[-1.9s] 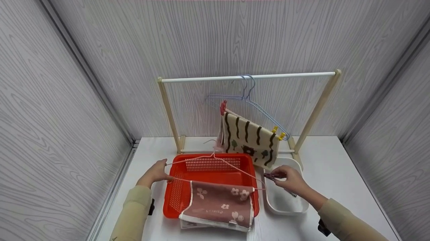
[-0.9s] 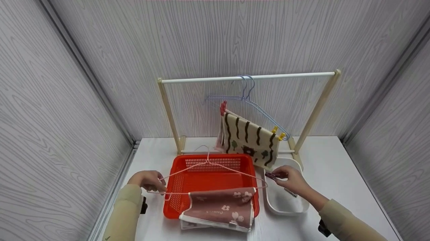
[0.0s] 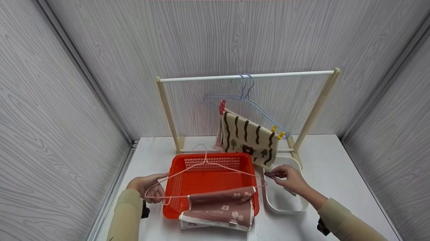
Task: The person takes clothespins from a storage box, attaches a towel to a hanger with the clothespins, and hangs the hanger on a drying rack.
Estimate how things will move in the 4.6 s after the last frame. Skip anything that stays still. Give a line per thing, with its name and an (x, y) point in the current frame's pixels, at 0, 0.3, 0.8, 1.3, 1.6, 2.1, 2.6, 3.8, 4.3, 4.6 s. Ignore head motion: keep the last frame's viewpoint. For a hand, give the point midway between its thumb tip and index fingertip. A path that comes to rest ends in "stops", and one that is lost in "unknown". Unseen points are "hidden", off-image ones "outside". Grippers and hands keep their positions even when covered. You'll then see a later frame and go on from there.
pink wire hanger: (206, 163) (204, 163) (207, 159) (213, 156) (217, 156) (220, 149) (224, 143) (222, 119) (220, 111) (221, 112)
pink floral towel: (219, 209) (219, 209) (219, 209) (219, 207) (219, 205) (222, 201) (227, 196) (233, 180) (233, 157) (232, 162)
purple clothespin: (271, 175) (270, 175) (271, 175) (272, 175) (273, 175) (274, 175) (274, 175) (279, 170) (282, 161) (278, 155)
left hand: (166, 184) (165, 187) (165, 183) (167, 175) (167, 170) (165, 163) (167, 153) (166, 135) stops
right hand: (270, 174) (270, 173) (270, 173) (271, 173) (272, 174) (274, 174) (274, 174) (278, 167) (281, 159) (277, 152)

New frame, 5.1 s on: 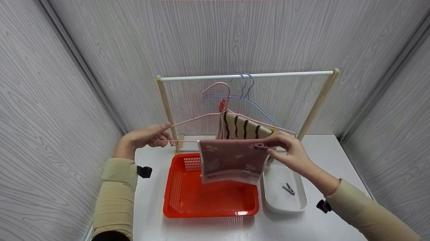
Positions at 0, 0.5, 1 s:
purple clothespin: (261, 147) (247, 144) (235, 143)
right hand: (262, 142) (248, 140) (235, 140)

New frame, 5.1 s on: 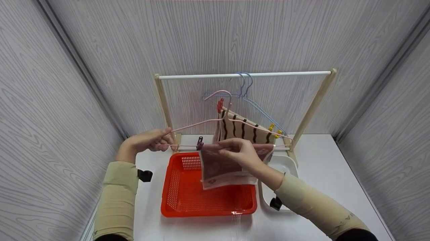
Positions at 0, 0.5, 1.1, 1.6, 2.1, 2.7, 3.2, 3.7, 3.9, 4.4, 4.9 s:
right hand: (216, 145) (224, 151) (241, 154) (258, 158) (266, 160) (272, 164) (278, 171) (281, 175) (281, 175) (279, 178) (279, 182)

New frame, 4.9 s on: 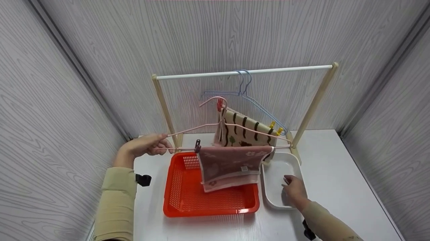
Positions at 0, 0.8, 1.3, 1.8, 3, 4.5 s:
gray clothespin: (286, 181) (283, 183) (282, 185) (281, 187) (281, 182) (284, 167)
right hand: (282, 179) (280, 180) (278, 180) (278, 180) (280, 176) (284, 162)

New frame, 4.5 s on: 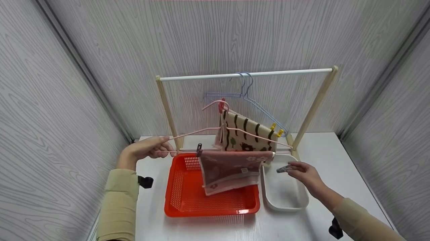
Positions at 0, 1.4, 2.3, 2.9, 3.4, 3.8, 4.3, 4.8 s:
gray clothespin: (284, 169) (285, 161) (283, 156) (282, 156) (277, 157) (276, 156) (276, 157) (277, 154)
right hand: (284, 163) (285, 156) (286, 152) (284, 153) (277, 156) (276, 155) (275, 154) (276, 149)

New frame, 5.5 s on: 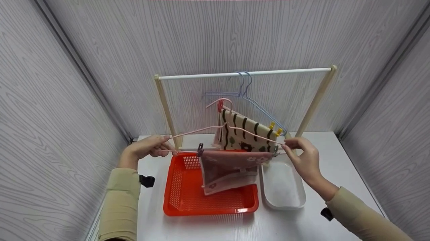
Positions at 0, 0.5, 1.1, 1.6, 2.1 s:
pink wire hanger: (226, 126) (227, 127) (230, 124) (232, 116) (233, 105)
pink floral towel: (232, 171) (233, 171) (235, 168) (238, 165) (239, 159)
purple clothespin: (200, 149) (200, 150) (202, 147) (205, 144) (206, 132)
gray clothespin: (275, 151) (276, 152) (279, 150) (283, 147) (282, 139)
left hand: (171, 143) (171, 143) (173, 141) (175, 136) (175, 116)
right hand: (281, 140) (278, 139) (279, 140) (283, 135) (283, 128)

